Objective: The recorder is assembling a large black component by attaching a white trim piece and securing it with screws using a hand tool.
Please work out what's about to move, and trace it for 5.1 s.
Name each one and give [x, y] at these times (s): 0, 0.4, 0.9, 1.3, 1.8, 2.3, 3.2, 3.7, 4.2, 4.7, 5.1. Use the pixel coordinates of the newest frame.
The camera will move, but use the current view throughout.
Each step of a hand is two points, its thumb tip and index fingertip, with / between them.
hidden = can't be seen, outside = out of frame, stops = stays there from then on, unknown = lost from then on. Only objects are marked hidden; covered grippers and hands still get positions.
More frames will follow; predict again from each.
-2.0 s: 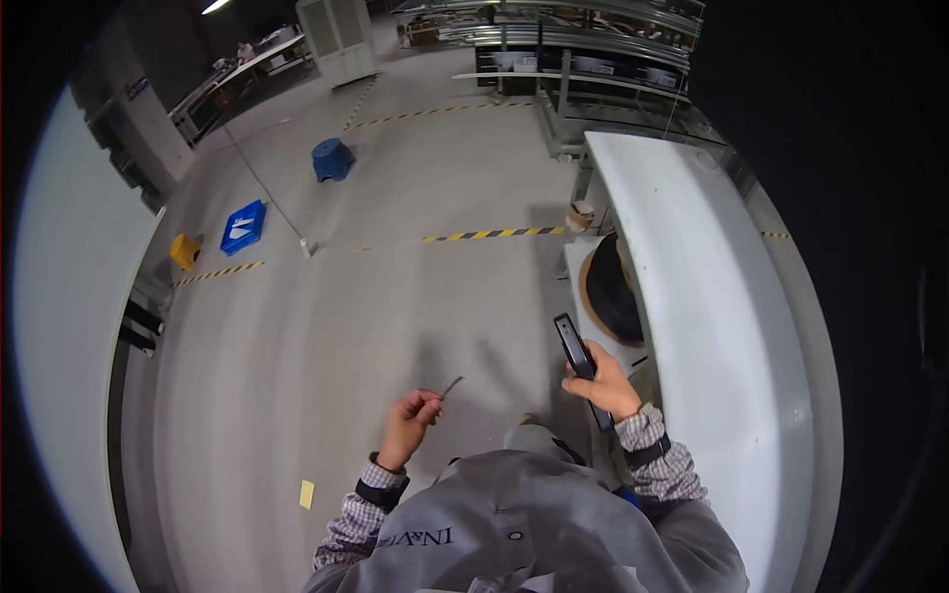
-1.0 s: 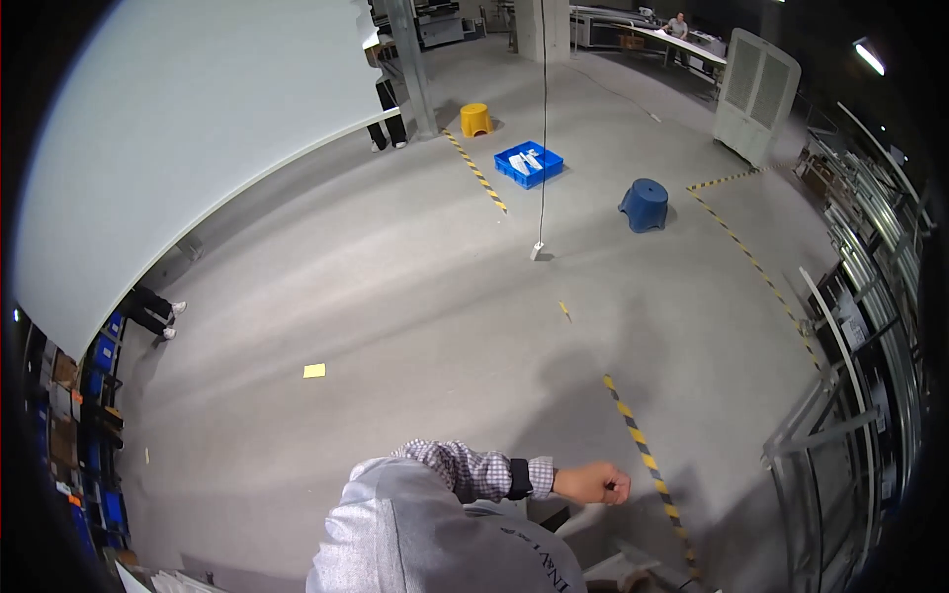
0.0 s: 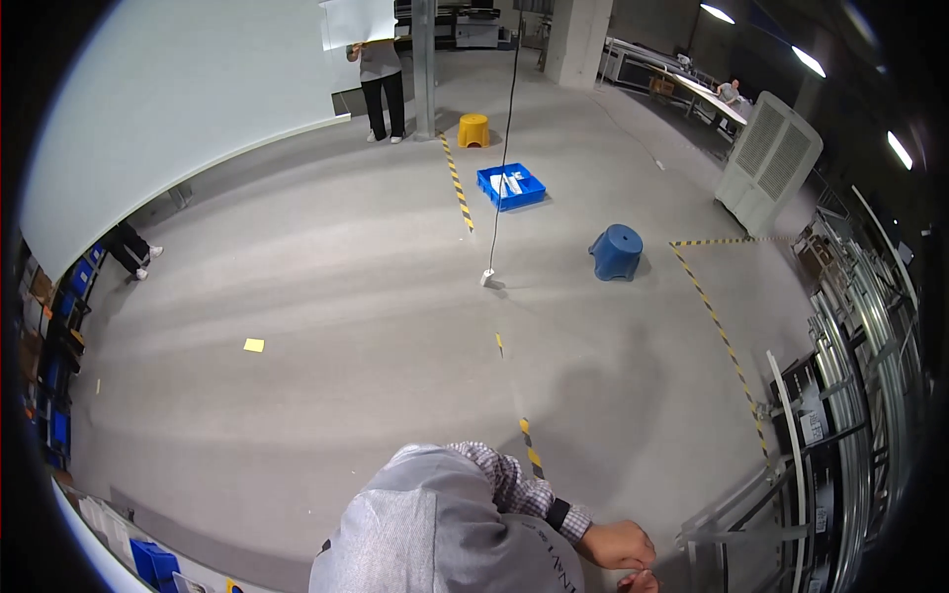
thin metal strip: hidden [646, 533] [644, 574] outside outside outside hidden hidden hidden hidden hidden
left hand: [639, 570]/[632, 562] [649, 526]/[646, 520] [637, 561]/[639, 561] outside outside outside unknown
right hand: [647, 573]/[638, 574] [665, 535]/[649, 539] [635, 573]/[637, 573] outside outside unknown

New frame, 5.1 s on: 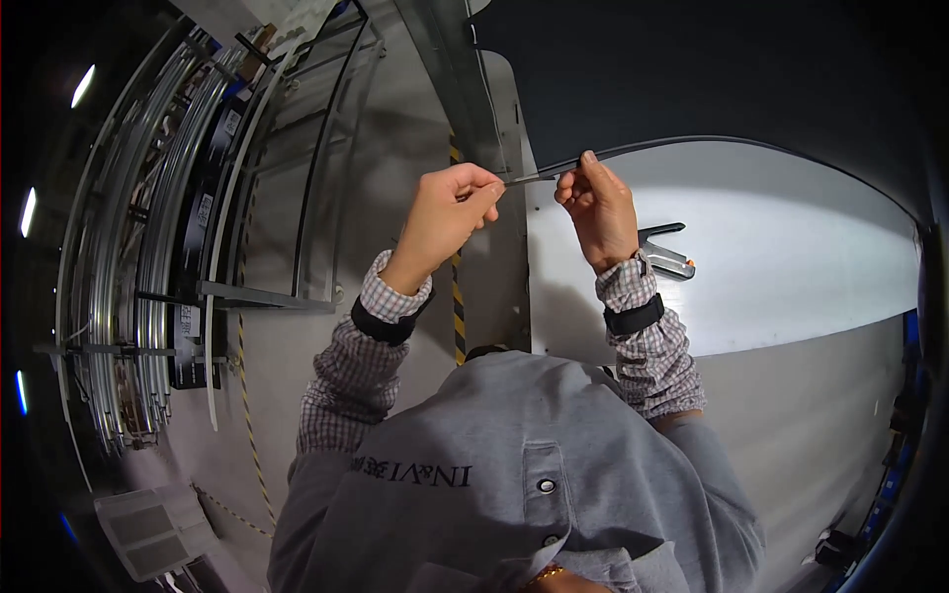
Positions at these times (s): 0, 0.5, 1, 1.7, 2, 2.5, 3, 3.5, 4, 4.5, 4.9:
thin metal strip: [526, 179] [517, 183] [529, 183] [561, 170] [560, 172] [561, 173] [560, 172] [555, 180] [551, 180] [540, 182] [536, 184]
large black sheet: [697, 77] [684, 65] [674, 60] [676, 62] [673, 65] [675, 67] [675, 66] [678, 75] [675, 72] [660, 73] [654, 71]
left hand: [499, 187]/[501, 191] [489, 191]/[489, 196] [498, 189]/[499, 195] [538, 176]/[538, 182] [538, 178]/[537, 182] [540, 180]/[538, 181] [536, 179]/[535, 181] [540, 185]/[535, 186] [539, 186]/[534, 185] [529, 193]/[531, 187] [528, 188]/[535, 186]
right hand: [590, 154]/[577, 174] [591, 156]/[578, 171] [593, 159]/[579, 171] [595, 160]/[588, 171] [594, 163]/[596, 176] [592, 162]/[595, 176] [612, 165]/[586, 178] [580, 176]/[572, 183] stops

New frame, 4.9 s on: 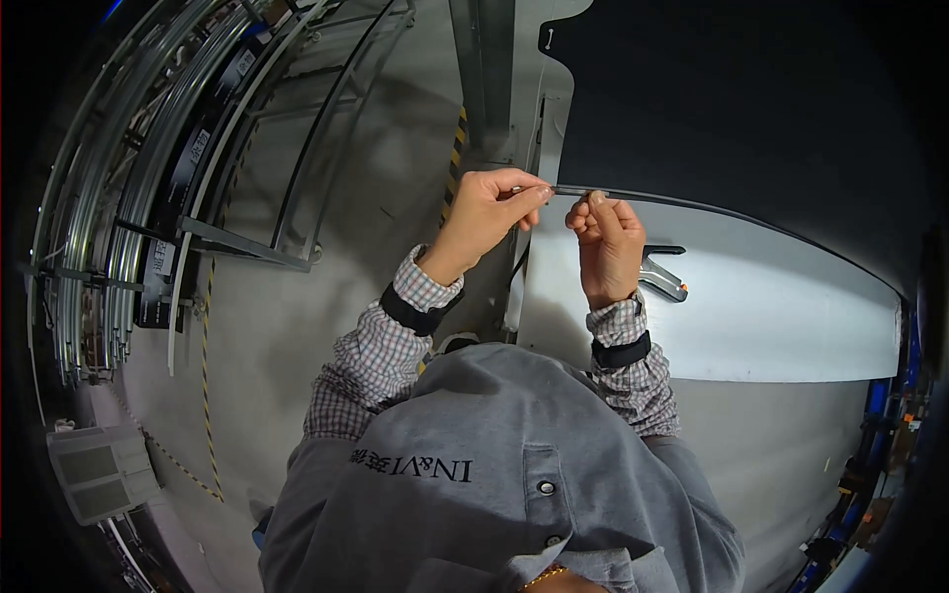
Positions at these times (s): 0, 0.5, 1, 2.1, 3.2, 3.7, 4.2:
black plier stapler: [663, 277] [663, 277] [663, 277] [663, 277] [609, 272] [604, 261] [615, 265]
thin metal strip: [555, 190] [562, 190] [552, 190] [540, 192] [559, 192] [556, 203] [557, 217]
large black sheet: [719, 114] [719, 117] [722, 117] [717, 144] [728, 118] [725, 123] [725, 130]
left hand: [546, 193]/[553, 191] [549, 197]/[555, 194] [571, 194]/[568, 191] [575, 196]/[574, 205] [590, 194]/[587, 214] [595, 210]/[591, 215] [599, 216]/[596, 226]
right hand: [600, 195]/[592, 204] [602, 196]/[594, 204] [603, 196]/[597, 207] [597, 198]/[592, 208] [581, 298]/[590, 262] [578, 281]/[588, 249] [579, 284]/[583, 258]

